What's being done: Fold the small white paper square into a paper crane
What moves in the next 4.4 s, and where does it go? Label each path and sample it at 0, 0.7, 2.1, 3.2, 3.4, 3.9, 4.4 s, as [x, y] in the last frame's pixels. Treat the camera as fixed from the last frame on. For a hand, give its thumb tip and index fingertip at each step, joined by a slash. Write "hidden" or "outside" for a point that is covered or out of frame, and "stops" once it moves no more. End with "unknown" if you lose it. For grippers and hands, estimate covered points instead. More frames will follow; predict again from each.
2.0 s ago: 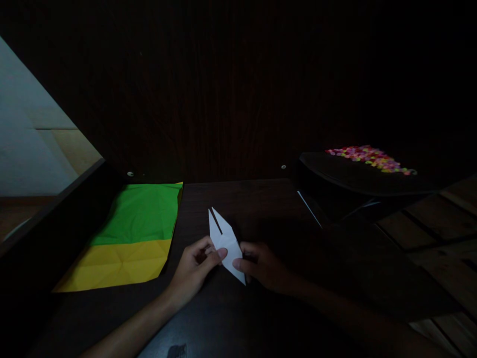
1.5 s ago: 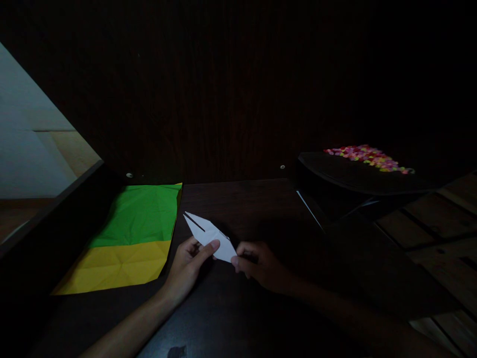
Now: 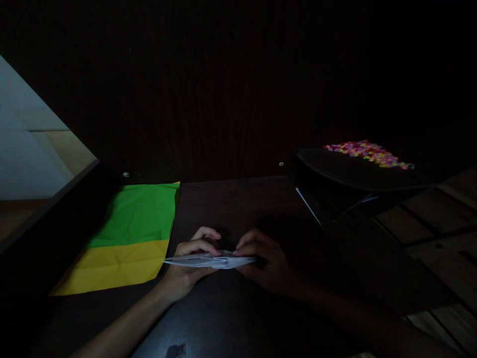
white folded paper crane: [215, 262] [214, 262] [211, 248] [224, 256] [225, 261] [224, 269] [225, 267]
left hand: [222, 267]/[220, 261] [224, 267]/[221, 263] [214, 252]/[212, 250] [228, 264]/[229, 261] [227, 267]/[229, 268] [223, 277]/[231, 274] [226, 275]/[231, 273]
right hand: [239, 263]/[234, 258] [238, 260]/[235, 263] [237, 263]/[238, 244] [239, 254]/[236, 237] [242, 246]/[237, 234] [244, 248]/[239, 239] [243, 247]/[240, 240]

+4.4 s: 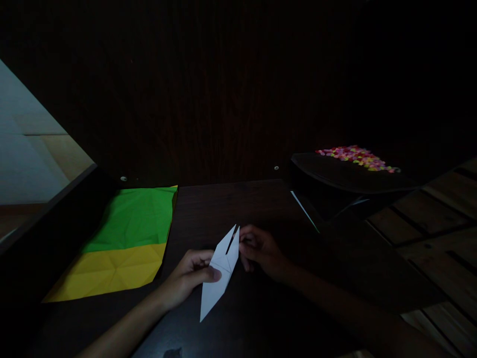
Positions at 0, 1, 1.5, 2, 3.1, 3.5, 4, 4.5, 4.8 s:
left hand: [222, 277]/[227, 275] [221, 280]/[232, 275] [225, 277]/[229, 279] [226, 281]/[227, 285] [224, 270]/[226, 271] [222, 265]/[223, 267] [221, 263]/[221, 267] [225, 267]/[228, 261] [227, 259]/[228, 260]
right hand: [239, 248]/[237, 242] [239, 253]/[239, 252] [237, 254]/[235, 228] [238, 264]/[237, 231] [239, 248]/[240, 238] [239, 245]/[236, 243] [240, 240]/[237, 246] [238, 242]/[238, 241] [234, 248]/[235, 247]

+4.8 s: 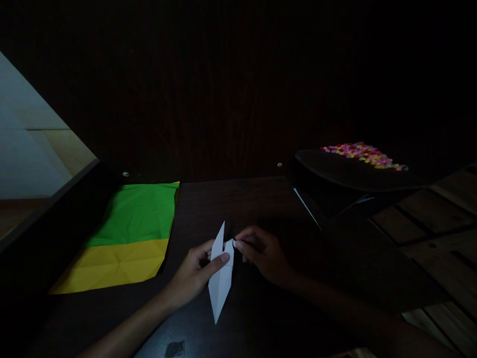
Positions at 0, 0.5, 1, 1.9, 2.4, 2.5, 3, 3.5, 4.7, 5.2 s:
white folded paper crane: [221, 267] [219, 279] [219, 278] [216, 282] [217, 276] [218, 276] stops
left hand: [229, 256]/[231, 256] [229, 252]/[230, 260] [228, 251]/[228, 261] [226, 249]/[222, 259] [221, 243]/[216, 254] [222, 245]/[218, 256] [224, 247]/[222, 256] [226, 253]/[224, 260] [223, 249]/[222, 257] [224, 249]/[223, 257]
right hand: [237, 244]/[238, 243] [232, 253]/[232, 249] [231, 256]/[235, 266] [229, 261]/[235, 272] [232, 260]/[232, 259] [232, 254]/[233, 259] [230, 253]/[235, 264] [229, 256]/[232, 263] [233, 256]/[235, 261] [234, 257]/[236, 256]

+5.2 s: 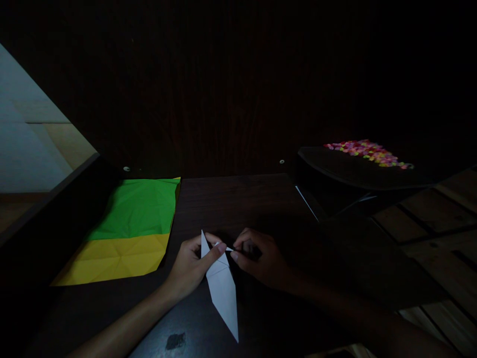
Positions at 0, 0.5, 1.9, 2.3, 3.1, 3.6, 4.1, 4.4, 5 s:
white folded paper crane: [220, 274] [222, 271] [225, 266] [228, 261] [231, 248] stops
left hand: [225, 245]/[223, 253] [225, 245]/[225, 250] [228, 252]/[224, 257] [225, 248]/[225, 249] [228, 249]/[228, 238] [228, 248]/[229, 230] [225, 246]/[225, 227] [225, 248]/[221, 221] [229, 250]/[228, 234]
right hand: [235, 253]/[237, 253] [235, 248]/[236, 253] [230, 254]/[239, 257] [233, 252]/[244, 256] [238, 242]/[242, 245] [238, 243]/[236, 243] [246, 245]/[239, 233] [241, 230]/[239, 223] [236, 242]/[240, 229]

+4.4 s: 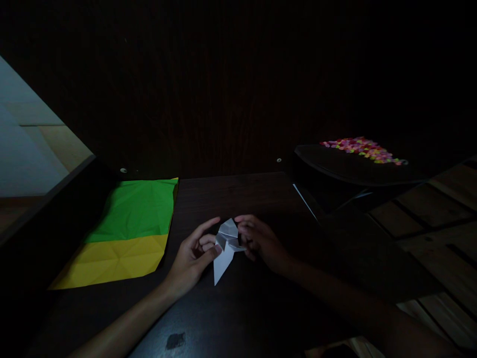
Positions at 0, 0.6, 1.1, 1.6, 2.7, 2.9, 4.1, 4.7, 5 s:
white folded paper crane: [227, 246] [229, 247] [230, 251] [230, 252] [230, 258] [230, 257] [230, 254] stops
left hand: [223, 247]/[220, 220] [228, 249]/[227, 233] [229, 252]/[229, 236] [231, 254]/[220, 249] [234, 261]/[229, 272] [233, 259]/[229, 271] stops
right hand: [240, 228]/[237, 222] [235, 241]/[238, 228] [232, 248]/[234, 243] [231, 247]/[235, 247] [230, 253]/[236, 260] [231, 253]/[238, 265] [232, 248]/[235, 261] stops

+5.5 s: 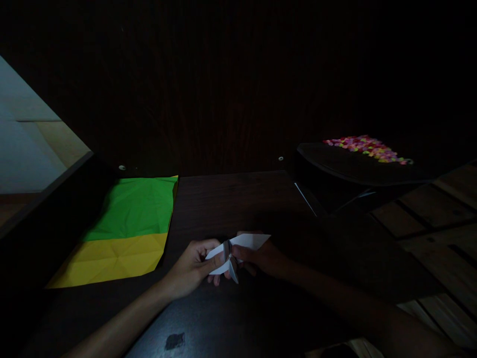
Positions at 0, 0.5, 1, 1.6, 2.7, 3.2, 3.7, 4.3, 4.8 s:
white folded paper crane: [230, 254] [224, 237] [225, 236] [228, 242] [226, 239] [226, 239] [233, 259] stops
left hand: [234, 258]/[229, 268] [224, 240]/[228, 249] [229, 244]/[230, 245] [231, 252]/[233, 255] [229, 248]/[231, 253] [230, 249]/[231, 255] [235, 266]/[236, 275] stops
right hand: [231, 250]/[234, 256] [237, 242]/[238, 234] [235, 253]/[239, 236] [239, 249]/[233, 250] [236, 249]/[235, 249] [252, 241]/[252, 239] [234, 253]/[239, 261] [234, 260]/[246, 267] [236, 256]/[243, 259]

